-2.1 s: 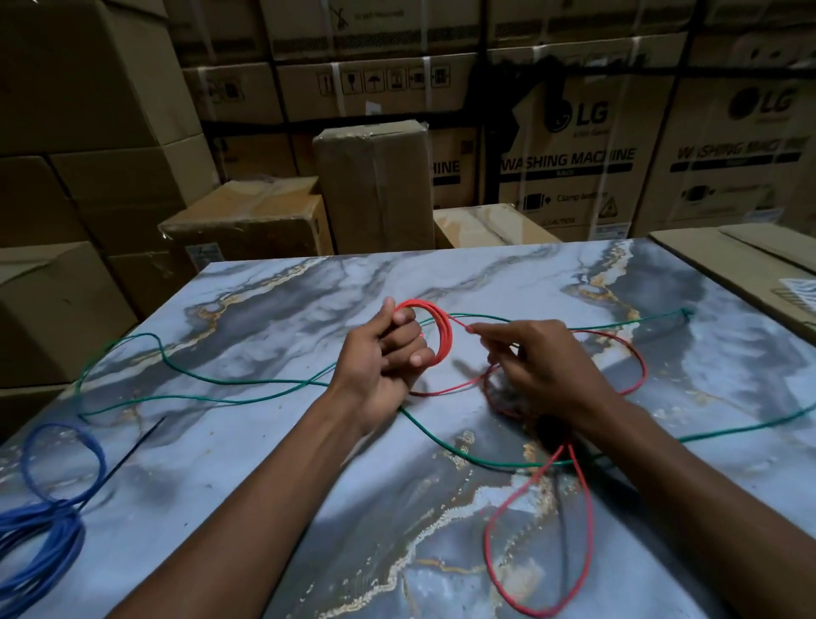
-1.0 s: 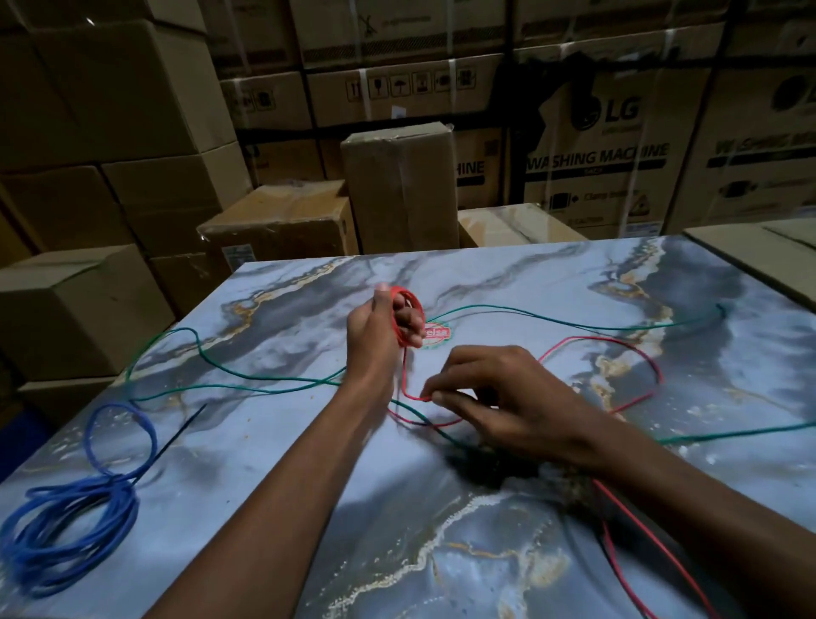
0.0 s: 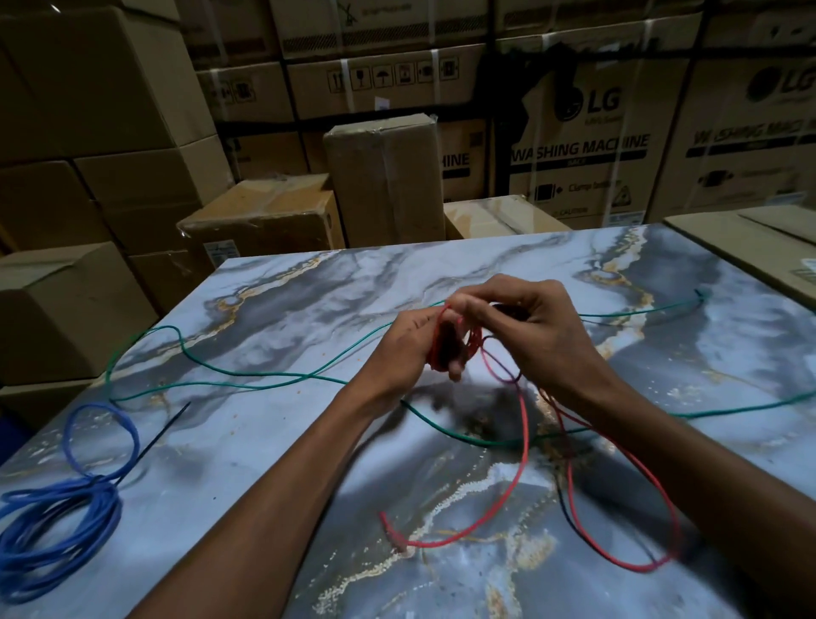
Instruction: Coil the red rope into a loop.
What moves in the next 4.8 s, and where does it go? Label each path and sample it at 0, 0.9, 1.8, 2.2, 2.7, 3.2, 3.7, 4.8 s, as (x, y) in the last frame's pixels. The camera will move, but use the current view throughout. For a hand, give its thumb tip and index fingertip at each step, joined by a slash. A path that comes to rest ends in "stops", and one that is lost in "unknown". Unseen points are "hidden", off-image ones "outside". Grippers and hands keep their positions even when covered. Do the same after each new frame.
red rope: (454, 337) (450, 336) (460, 330) (421, 308) (380, 302) (425, 308) (438, 321) (439, 328)
left hand: (457, 304)/(468, 344) (424, 297)/(419, 327) (430, 290)/(434, 317) (380, 283)/(387, 299) (343, 294)/(344, 298) (383, 278)/(398, 303) (404, 285)/(407, 316) (416, 292)/(413, 326)
right hand: (462, 303)/(452, 301) (462, 325)/(446, 315) (467, 323)/(462, 324) (517, 353)/(502, 311) (580, 287)/(578, 305) (490, 301)/(503, 268) (494, 300)/(483, 290) (501, 292)/(510, 249)

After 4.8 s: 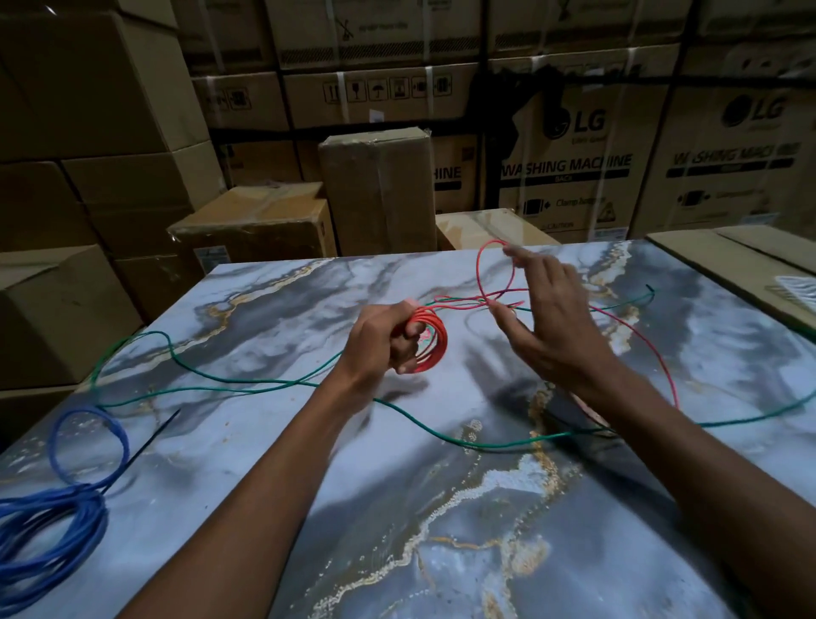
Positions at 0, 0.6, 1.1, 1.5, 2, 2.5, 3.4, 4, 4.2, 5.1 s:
red rope: (435, 337) (399, 322) (380, 307) (430, 330) (444, 333) (392, 311) (391, 313) (440, 336) (442, 342) (449, 335)
left hand: (412, 301)/(409, 334) (382, 286)/(378, 331) (336, 289)/(349, 303) (403, 292)/(413, 327) (409, 291)/(414, 324) (350, 291)/(365, 297) (354, 282)/(380, 302) (428, 299)/(436, 341) (423, 301)/(428, 343) (419, 301)/(419, 331)
right hand: (495, 303)/(503, 261) (508, 291)/(513, 270) (548, 316)/(545, 311) (495, 294)/(480, 253) (478, 314)/(479, 330) (471, 332)/(458, 327) (441, 381)/(425, 377) (449, 318)/(467, 311) (462, 321)/(461, 309) (446, 335)/(448, 343)

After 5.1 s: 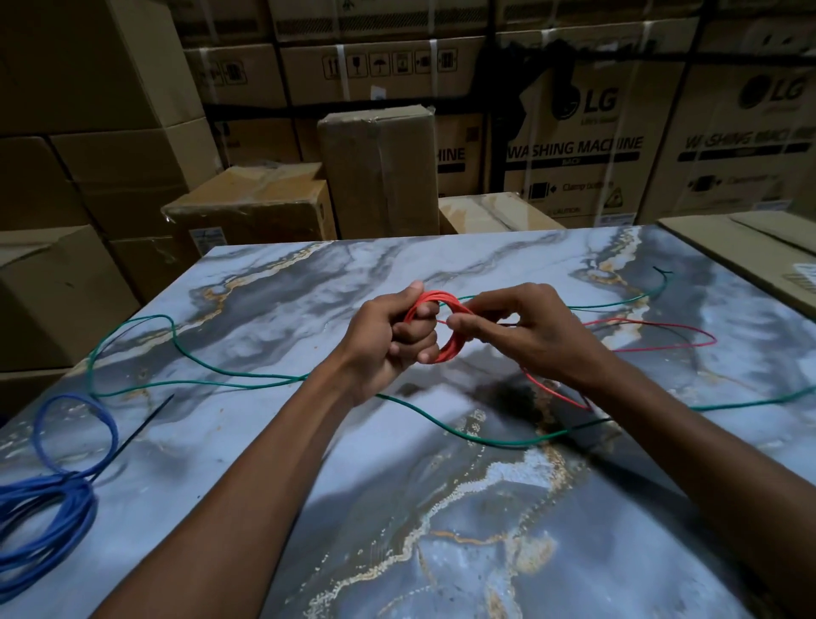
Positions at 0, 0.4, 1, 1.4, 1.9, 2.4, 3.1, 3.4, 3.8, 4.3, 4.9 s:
red rope: (454, 322) (399, 287) (417, 306) (426, 314) (401, 286) (384, 297) (440, 313) (461, 328) (436, 316) (412, 304) (395, 300)
left hand: (422, 285)/(423, 317) (359, 269)/(357, 284) (374, 274)/(391, 296) (393, 274)/(414, 309) (360, 267)/(361, 278) (334, 271)/(358, 282) (438, 290)/(446, 323) (460, 309)/(444, 349) (456, 308)/(423, 336) (428, 285)/(407, 328) (371, 259)/(376, 292)
right hand: (451, 322)/(453, 330) (538, 328)/(518, 305) (453, 318)/(467, 309) (471, 277)/(462, 306) (484, 302)/(468, 298) (450, 356)/(443, 362) (442, 336)/(464, 317) (480, 343)/(495, 310) (514, 312)/(530, 307) (523, 283)/(538, 296) (641, 219)/(656, 244)

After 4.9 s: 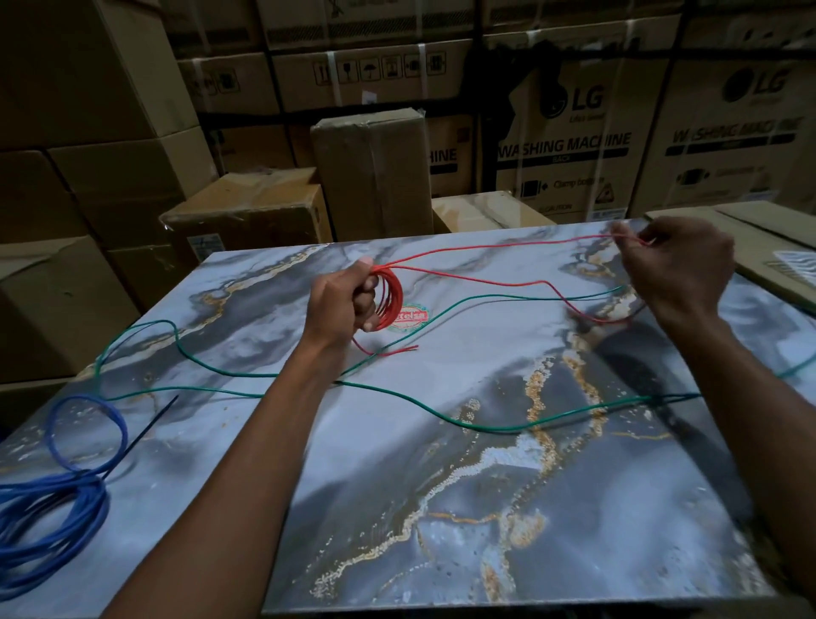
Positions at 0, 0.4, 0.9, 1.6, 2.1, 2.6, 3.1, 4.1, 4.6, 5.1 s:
red rope: (389, 297) (403, 300) (423, 315) (387, 289) (404, 317) (413, 315) (430, 325) (416, 312) (391, 290) (360, 285)
left hand: (364, 258)/(370, 290) (378, 264)/(382, 293) (407, 274)/(405, 308) (379, 267)/(392, 304) (397, 266)/(399, 301) (409, 272)/(399, 313) (423, 282)/(412, 318) (392, 271)/(391, 299) (352, 262)/(353, 281) (308, 267)/(325, 274)
right hand: (621, 212)/(638, 235) (497, 280)/(517, 222) (462, 292)/(455, 285) (586, 251)/(593, 237) (489, 266)/(517, 162) (512, 307)/(536, 248) (475, 318)/(466, 296) (478, 313)/(491, 292) (484, 262)/(480, 279) (500, 290)/(479, 276)

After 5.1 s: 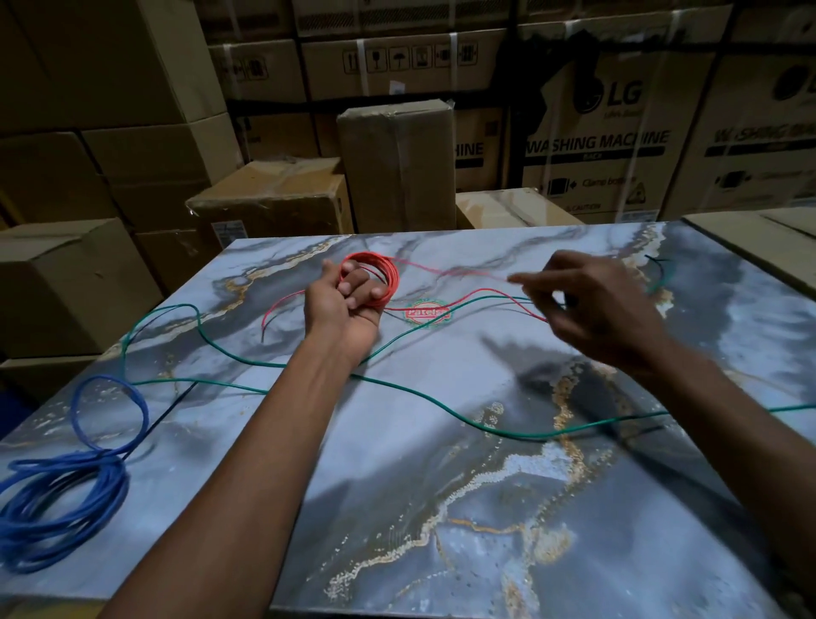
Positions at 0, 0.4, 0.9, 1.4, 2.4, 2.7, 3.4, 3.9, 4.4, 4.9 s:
red rope: (385, 278) (415, 292) (454, 331) (491, 327) (480, 313) (464, 308) (411, 279) (387, 287) (431, 293) (472, 300)
left hand: (332, 258)/(350, 266) (379, 260)/(400, 278) (455, 290)/(477, 318) (468, 285)/(483, 325) (446, 273)/(451, 303) (426, 268)/(429, 294) (369, 260)/(372, 269) (345, 263)/(363, 274) (412, 259)/(422, 296) (437, 259)/(442, 287)
right hand: (530, 290)/(509, 275) (451, 352)/(442, 358) (469, 302)/(464, 291) (494, 275)/(503, 273) (481, 316)/(474, 287) (502, 293)/(491, 293) (576, 241)/(571, 225) (496, 348)/(478, 351) (491, 271)/(473, 284) (524, 271)/(516, 265)

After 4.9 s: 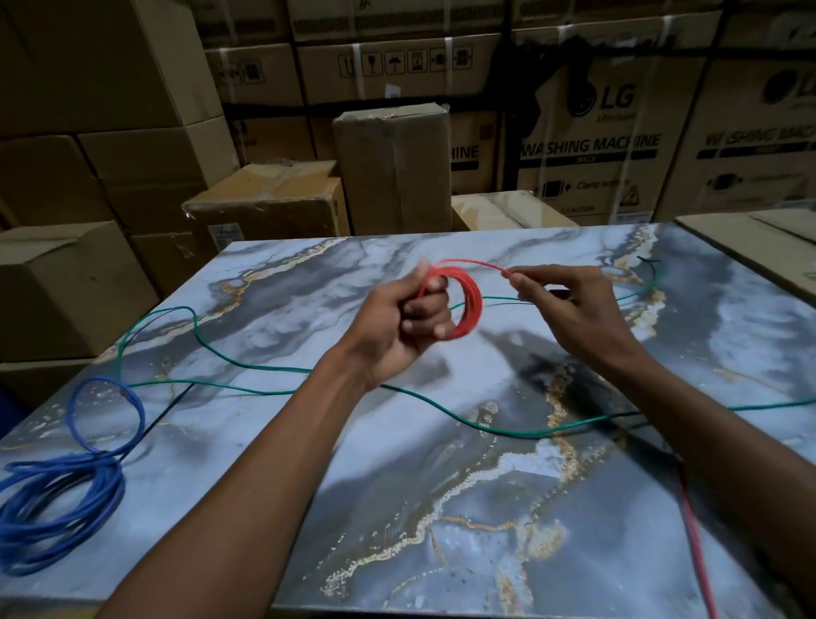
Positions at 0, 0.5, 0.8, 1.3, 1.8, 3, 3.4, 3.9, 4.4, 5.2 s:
red rope: (467, 301) (376, 288) (418, 295) (473, 329) (466, 321) (445, 296) (384, 297) (431, 301) (479, 325) (401, 291)
left hand: (431, 261)/(437, 288) (331, 264)/(350, 276) (400, 263)/(420, 295) (452, 289)/(463, 326) (431, 295)/(434, 311) (403, 268)/(410, 283) (340, 278)/(354, 284) (416, 272)/(440, 301) (455, 292)/(475, 325) (361, 270)/(378, 277)
right hand: (517, 273)/(510, 266) (458, 353)/(437, 349) (445, 381)/(438, 379) (484, 289)/(495, 287) (488, 285)/(466, 317) (510, 294)/(494, 289) (509, 344)/(485, 338) (456, 319)/(448, 310) (492, 285)/(489, 280) (491, 332)/(478, 317)

